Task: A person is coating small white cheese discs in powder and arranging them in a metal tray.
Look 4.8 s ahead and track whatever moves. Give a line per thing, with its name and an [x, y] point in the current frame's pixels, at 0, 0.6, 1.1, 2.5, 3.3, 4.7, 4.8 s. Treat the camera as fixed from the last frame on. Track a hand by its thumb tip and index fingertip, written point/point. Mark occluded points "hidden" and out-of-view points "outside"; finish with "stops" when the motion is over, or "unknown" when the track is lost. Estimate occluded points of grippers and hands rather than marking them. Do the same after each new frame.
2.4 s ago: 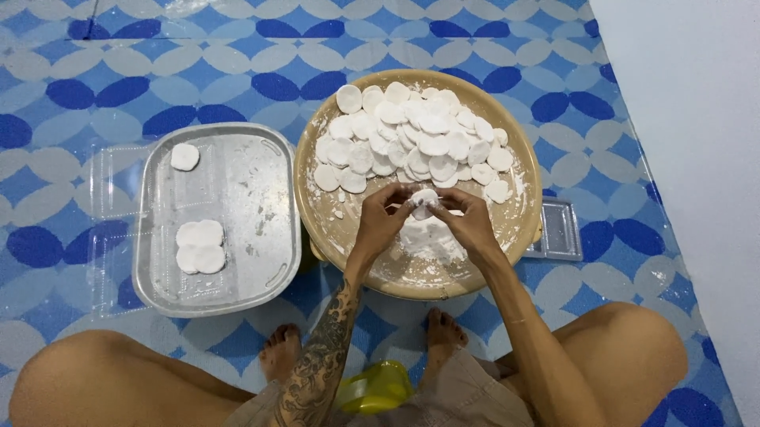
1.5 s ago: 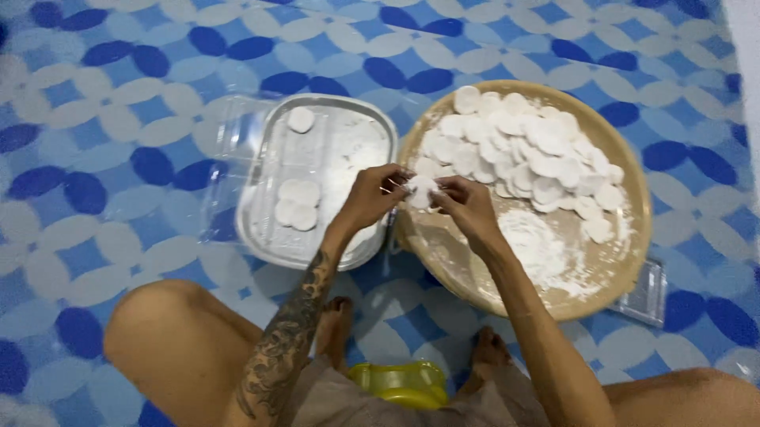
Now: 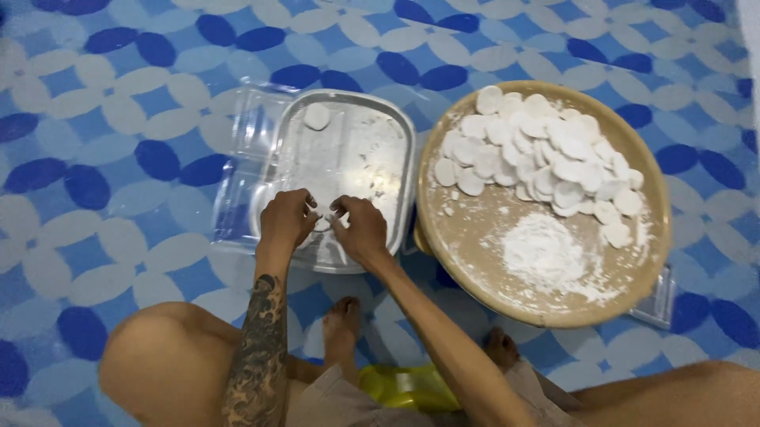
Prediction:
white cheese disc: [322, 222] [295, 230] stops
white cheese disc: [607, 212] [607, 212] [607, 212] [629, 209] [553, 239] [552, 242] [554, 247]
left hand: [312, 217]/[311, 209] [500, 242]/[501, 235] [513, 237]/[515, 228] [573, 218]/[580, 209] [501, 234]/[511, 221] [494, 233]/[502, 220] [493, 235]/[504, 220]
right hand: [334, 223]/[333, 210] [529, 243]/[531, 242] [529, 239]/[532, 230] [626, 208]/[631, 211] [558, 243]/[551, 241] [554, 244]/[557, 246] [555, 253]/[555, 251]

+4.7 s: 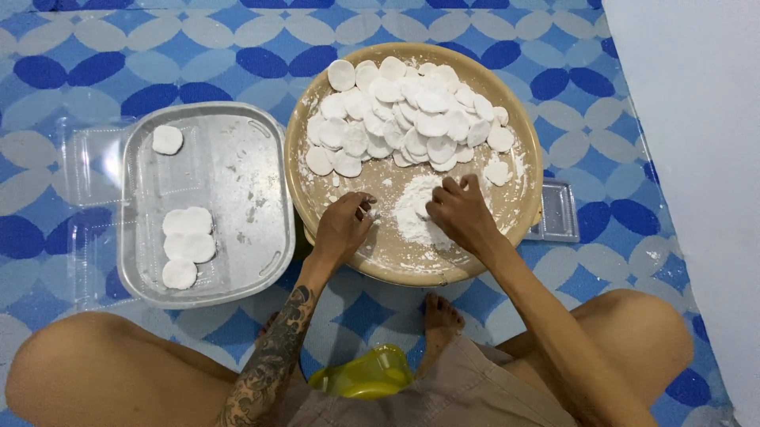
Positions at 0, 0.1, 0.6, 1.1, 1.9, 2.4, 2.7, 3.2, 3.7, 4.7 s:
white cheese disc: [429, 208] [433, 212] [433, 209] [430, 210] [428, 197] [429, 190] [431, 192] [431, 190] [431, 190] [393, 194]
left hand: [370, 218]/[372, 202] [369, 219]/[373, 202] [372, 220]/[375, 206] [373, 223]/[377, 209] [417, 203]/[416, 198] [423, 199]/[420, 196] [424, 198]/[421, 190] [424, 198]/[423, 190] [424, 201]/[423, 190] [380, 195]/[380, 177]
right hand: [434, 208]/[436, 209] [439, 216]/[438, 214] [436, 215]/[433, 207] [432, 222]/[435, 201] [434, 203]/[437, 194] [436, 201]/[437, 188] [437, 200]/[437, 189] [432, 196]/[435, 186] [436, 201]/[437, 188] [398, 197]/[400, 187]

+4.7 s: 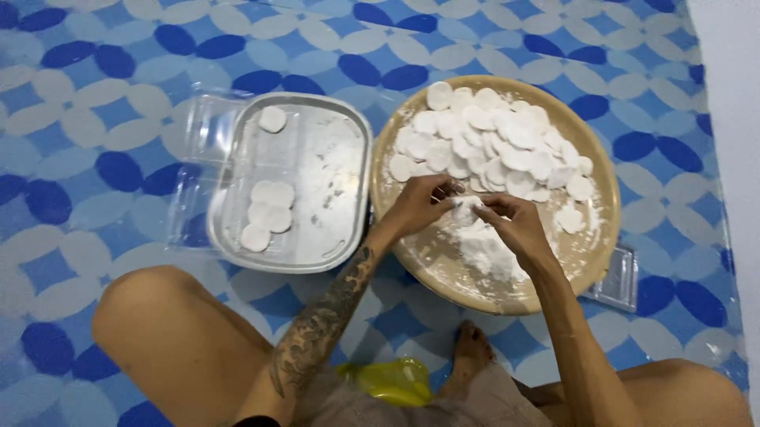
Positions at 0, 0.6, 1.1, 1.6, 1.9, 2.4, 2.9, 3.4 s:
white cheese disc: [467, 206] [283, 216] [278, 238] [278, 245] [280, 238] [269, 242] stops
left hand: [454, 205]/[458, 188] [267, 219]/[272, 205] [265, 240]/[267, 227] [263, 237]/[262, 233] [264, 228]/[264, 230] [350, 209]/[355, 204] [405, 214]/[410, 208] [401, 203]/[404, 191]
right hand: [473, 210]/[476, 201] [287, 220]/[291, 212] [287, 238]/[285, 230] [286, 242]/[284, 231] [286, 238]/[282, 224] [464, 267]/[427, 256] [545, 233]/[516, 229] [519, 207]/[505, 209]

